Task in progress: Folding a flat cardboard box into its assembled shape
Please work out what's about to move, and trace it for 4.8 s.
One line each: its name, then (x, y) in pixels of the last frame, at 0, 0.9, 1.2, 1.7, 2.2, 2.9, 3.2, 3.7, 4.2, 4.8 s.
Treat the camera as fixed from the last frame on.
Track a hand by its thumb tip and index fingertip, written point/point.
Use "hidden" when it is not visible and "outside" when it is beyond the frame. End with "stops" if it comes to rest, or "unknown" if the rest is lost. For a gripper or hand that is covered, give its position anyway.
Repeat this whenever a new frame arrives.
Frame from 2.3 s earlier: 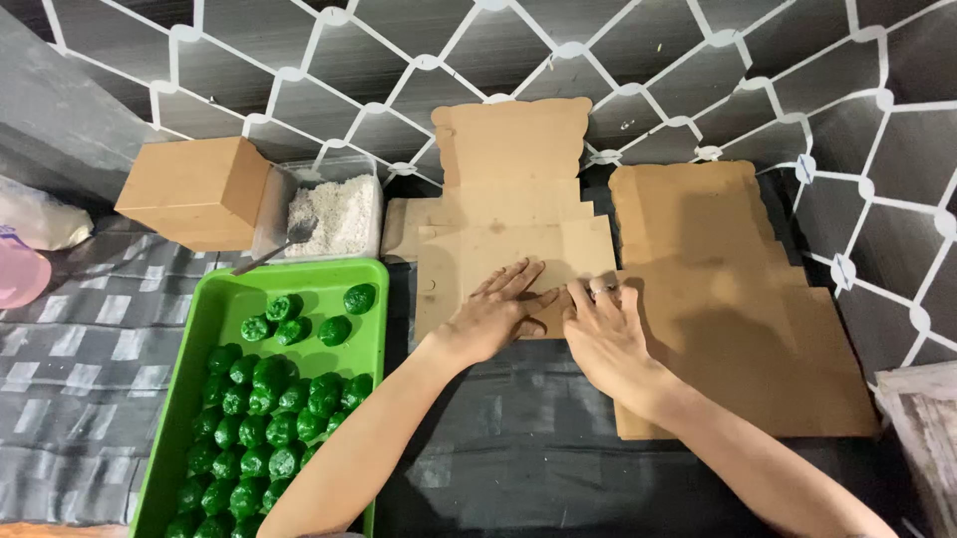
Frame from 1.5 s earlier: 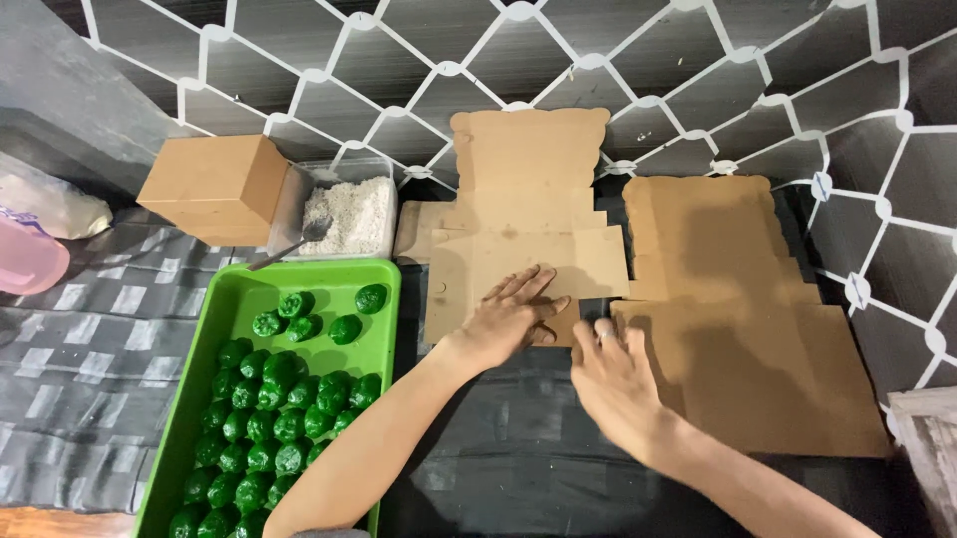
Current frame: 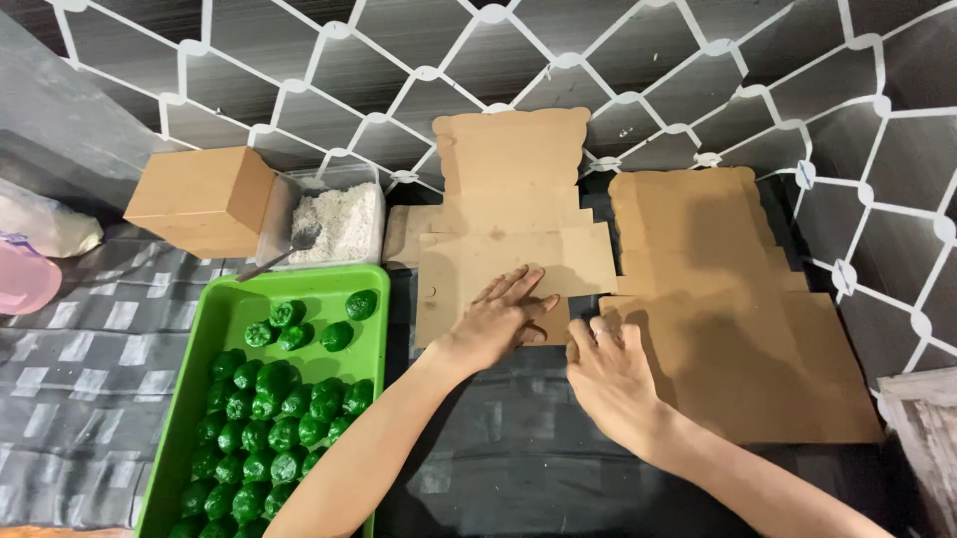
right hand: (589, 368)/(583, 360) (580, 333)/(573, 324) (580, 363)/(580, 366) (580, 340)/(574, 333) (579, 325)/(573, 309) (577, 320)/(569, 303) (585, 361)/(584, 360) (576, 338)/(575, 334) (571, 325)/(570, 315) (575, 327)/(570, 311)

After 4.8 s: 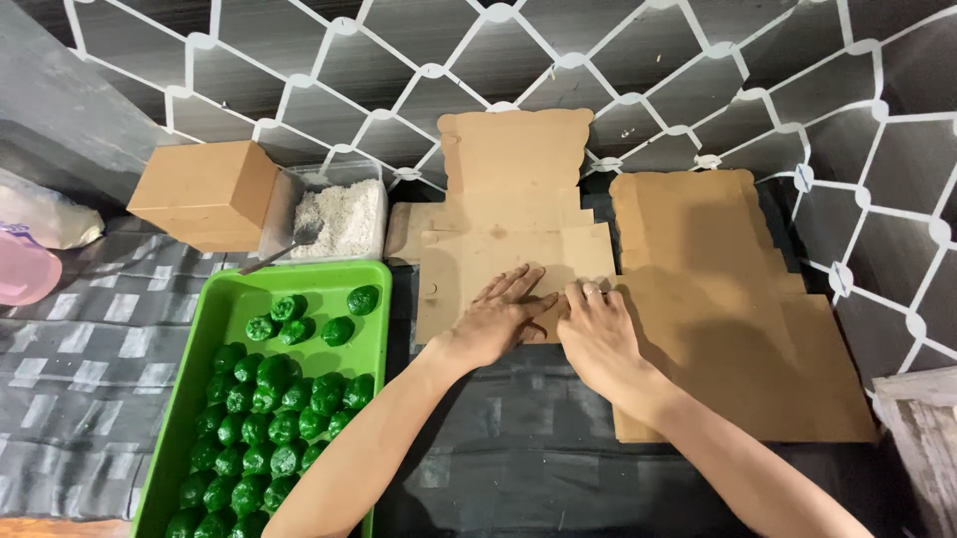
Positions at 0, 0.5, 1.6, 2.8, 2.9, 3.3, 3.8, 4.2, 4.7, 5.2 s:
right hand: (574, 324)/(569, 309) (580, 349)/(579, 346) (583, 370)/(582, 371) (578, 354)/(580, 356) (578, 363)/(578, 360) (573, 335)/(576, 331) (572, 333)/(570, 318) (572, 362)/(575, 362) (577, 360)/(579, 360) (572, 349)/(578, 350)

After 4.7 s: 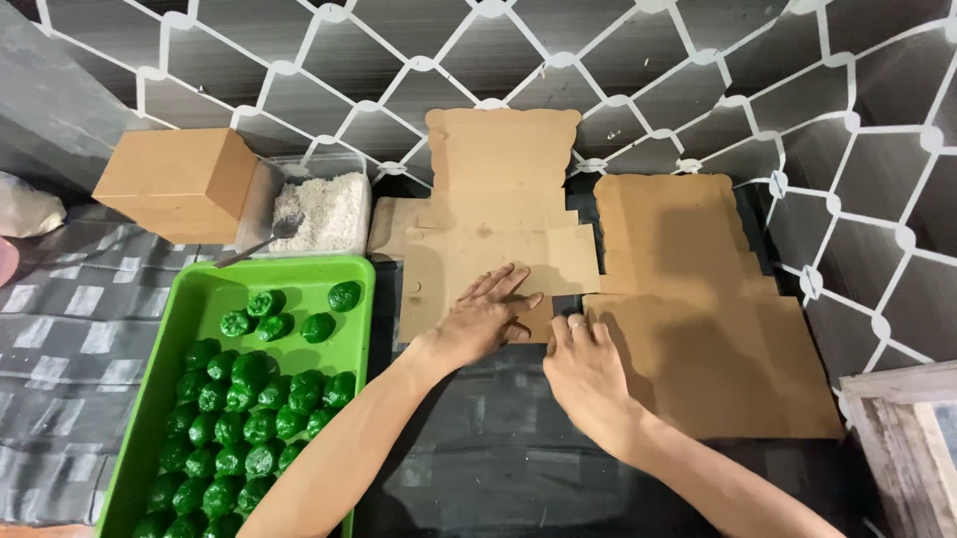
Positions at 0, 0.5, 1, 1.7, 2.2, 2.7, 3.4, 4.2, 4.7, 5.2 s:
right hand: (561, 358)/(563, 358) (556, 347)/(562, 348) (561, 323)/(561, 319) (556, 354)/(559, 359) (559, 350)/(562, 354) (561, 331)/(559, 322) (560, 352)/(561, 359) (558, 358)/(557, 349) (562, 362)/(563, 355) (560, 345)/(558, 338)

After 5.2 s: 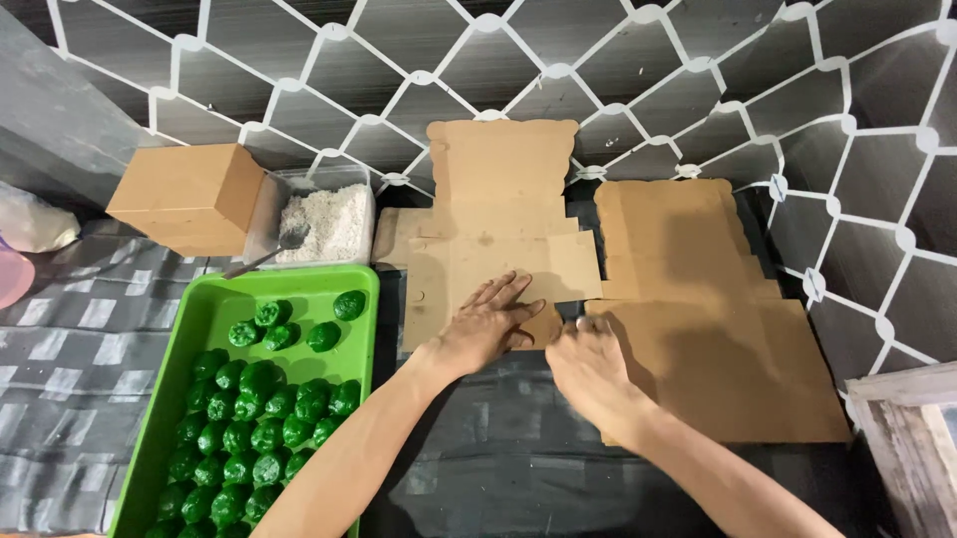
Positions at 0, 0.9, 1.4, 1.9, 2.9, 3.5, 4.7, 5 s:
right hand: (563, 351)/(561, 344) (568, 354)/(568, 351) (566, 338)/(561, 322) (565, 338)/(559, 324) (566, 344)/(564, 336) (566, 344)/(565, 345) (562, 358)/(562, 339) (566, 342)/(559, 330)

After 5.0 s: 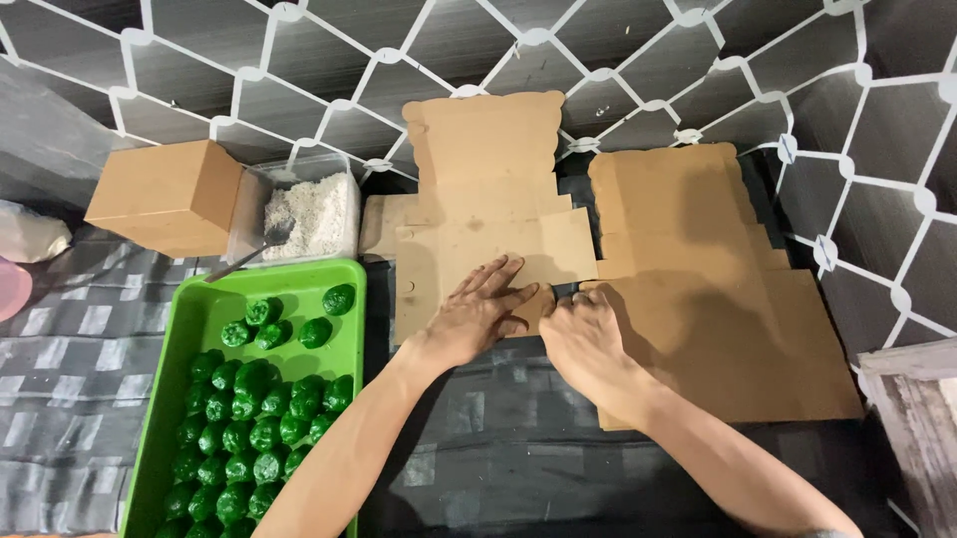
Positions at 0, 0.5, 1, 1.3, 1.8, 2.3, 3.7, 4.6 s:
right hand: (560, 327)/(552, 314) (556, 333)/(554, 324) (556, 342)/(555, 333) (559, 332)/(560, 324) (562, 340)/(560, 336) (547, 333)/(547, 308) (546, 339)/(534, 283) (539, 338)/(531, 281)

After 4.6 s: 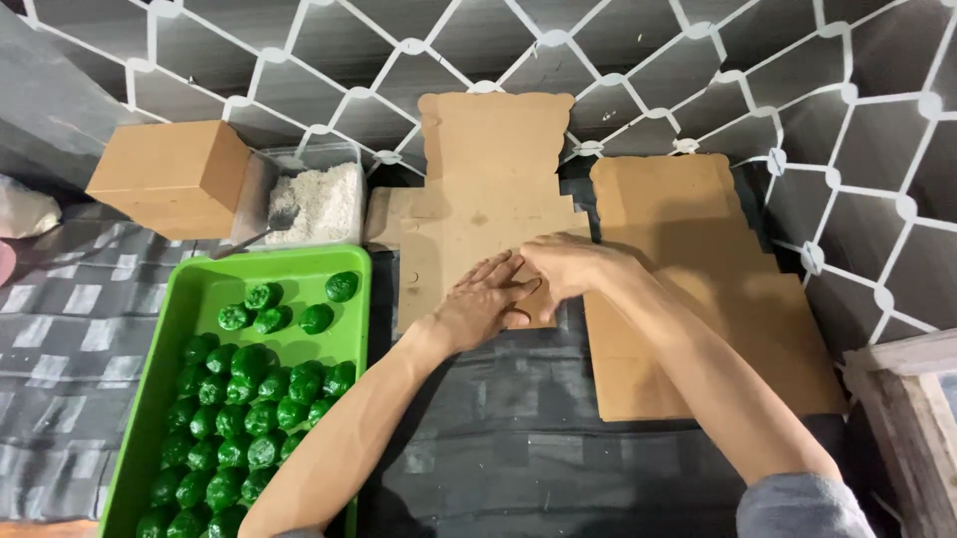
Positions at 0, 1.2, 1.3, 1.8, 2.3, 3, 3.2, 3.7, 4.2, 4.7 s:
right hand: (545, 330)/(537, 275) (558, 318)/(535, 265) (557, 305)/(536, 262) (554, 310)/(523, 256) (554, 305)/(534, 260) (548, 293)/(538, 255) (551, 316)/(533, 256) (552, 297)/(515, 229) (547, 298)/(535, 251) (548, 310)/(535, 257)

